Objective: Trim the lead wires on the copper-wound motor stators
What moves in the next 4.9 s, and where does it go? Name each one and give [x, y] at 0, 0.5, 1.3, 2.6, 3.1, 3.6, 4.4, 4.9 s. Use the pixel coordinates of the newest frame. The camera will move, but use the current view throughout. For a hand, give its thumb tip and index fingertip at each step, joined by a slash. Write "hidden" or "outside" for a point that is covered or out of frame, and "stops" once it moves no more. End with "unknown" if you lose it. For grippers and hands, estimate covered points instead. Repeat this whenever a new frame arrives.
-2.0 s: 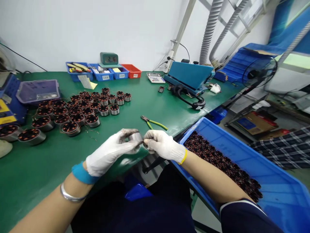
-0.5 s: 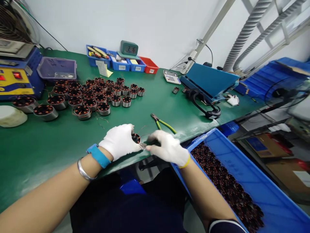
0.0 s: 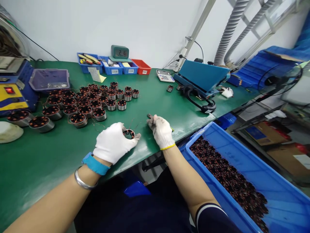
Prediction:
green-handled wire cutters: [154, 120] [154, 120] [154, 120] [147, 128] [145, 126] [145, 125] [147, 130] [149, 130]
left hand: [139, 134]/[125, 134] [137, 135]/[123, 138] [135, 128]/[127, 116] [134, 127]/[127, 115] [134, 127]/[128, 115] [133, 128]/[128, 115] [124, 118]/[119, 112] [119, 141]/[126, 128]
right hand: [149, 116]/[148, 123] [145, 118]/[142, 123] [147, 137]/[157, 116] [153, 136]/[145, 123] [152, 132]/[142, 122] [148, 131]/[142, 126] [145, 137]/[145, 121] [124, 148]/[131, 137]

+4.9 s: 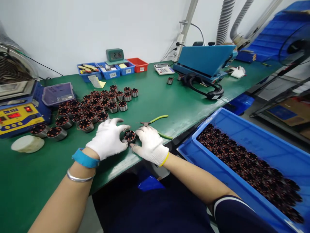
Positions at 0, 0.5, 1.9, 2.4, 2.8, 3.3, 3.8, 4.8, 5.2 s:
copper-wound motor stator: [129, 137] [119, 137] [122, 138] [122, 139] [121, 140] [120, 141] [117, 141] [166, 83] [166, 83]
copper-wound motor stator: [103, 118] [103, 118] [103, 118] [103, 118] [103, 118] [103, 118] [103, 118] [132, 134] [130, 135]
green-handled wire cutters: [152, 126] [152, 126] [149, 118] [147, 139] [144, 139] [144, 134] [151, 122] stops
left hand: [125, 140]/[130, 127] [130, 141]/[119, 132] [127, 131]/[126, 135] [130, 130]/[128, 133] unknown

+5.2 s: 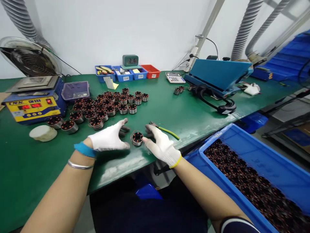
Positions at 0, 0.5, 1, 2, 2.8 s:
copper-wound motor stator: [137, 138] [145, 138] [141, 138] [143, 140] [144, 143]
left hand: [132, 145]/[129, 118] [139, 139]/[144, 130] [148, 144]/[142, 121] [148, 146]/[146, 127] [151, 150]/[148, 135]
right hand: [144, 139]/[145, 125] [153, 131]/[151, 120] [150, 126]/[150, 117] [150, 149]/[150, 152] [153, 138]/[153, 139]

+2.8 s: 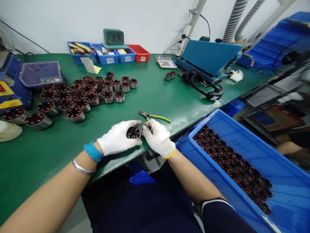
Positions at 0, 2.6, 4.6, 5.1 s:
copper-wound motor stator: [134, 133] [128, 136] hidden [133, 130]
left hand: [142, 140]/[138, 125] [140, 144]/[135, 134] unknown
right hand: [144, 127]/[144, 129] [134, 140]/[132, 136] unknown

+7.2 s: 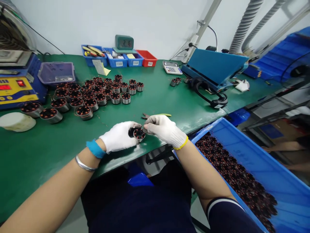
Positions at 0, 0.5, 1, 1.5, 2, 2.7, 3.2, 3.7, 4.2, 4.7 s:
left hand: [142, 139]/[142, 129] [146, 140]/[140, 133] [144, 139]/[139, 132] [142, 141]/[139, 133] [144, 143]/[141, 133] [140, 143]/[141, 129] [139, 143]/[140, 131] [141, 142]/[137, 137] [144, 142]/[141, 133] [145, 143]/[140, 133]
right hand: [144, 125]/[145, 128] [148, 122]/[150, 122] [152, 133]/[149, 122] [139, 122]/[141, 123] [149, 122]/[149, 123] [154, 134]/[153, 133] [148, 142]/[146, 136] [139, 124]/[138, 128] [135, 123]/[134, 123] [145, 122]/[146, 123]

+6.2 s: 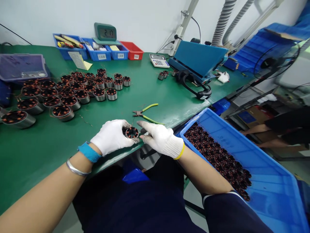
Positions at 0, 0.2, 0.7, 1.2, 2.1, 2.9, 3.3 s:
copper-wound motor stator: [132, 133] [133, 133] [135, 130] [140, 144] [136, 139] [139, 131] [136, 158]
left hand: [138, 138]/[131, 133] [138, 138]/[131, 131] [138, 129]/[135, 125] [136, 162]/[145, 152] [132, 122]/[135, 122] [138, 129]/[139, 127] [134, 148]/[141, 147]
right hand: [142, 136]/[137, 123] [143, 136]/[141, 131] [143, 129]/[141, 128] [149, 146]/[148, 148] [152, 135]/[149, 137] [155, 132]/[155, 132] [153, 150]/[150, 147]

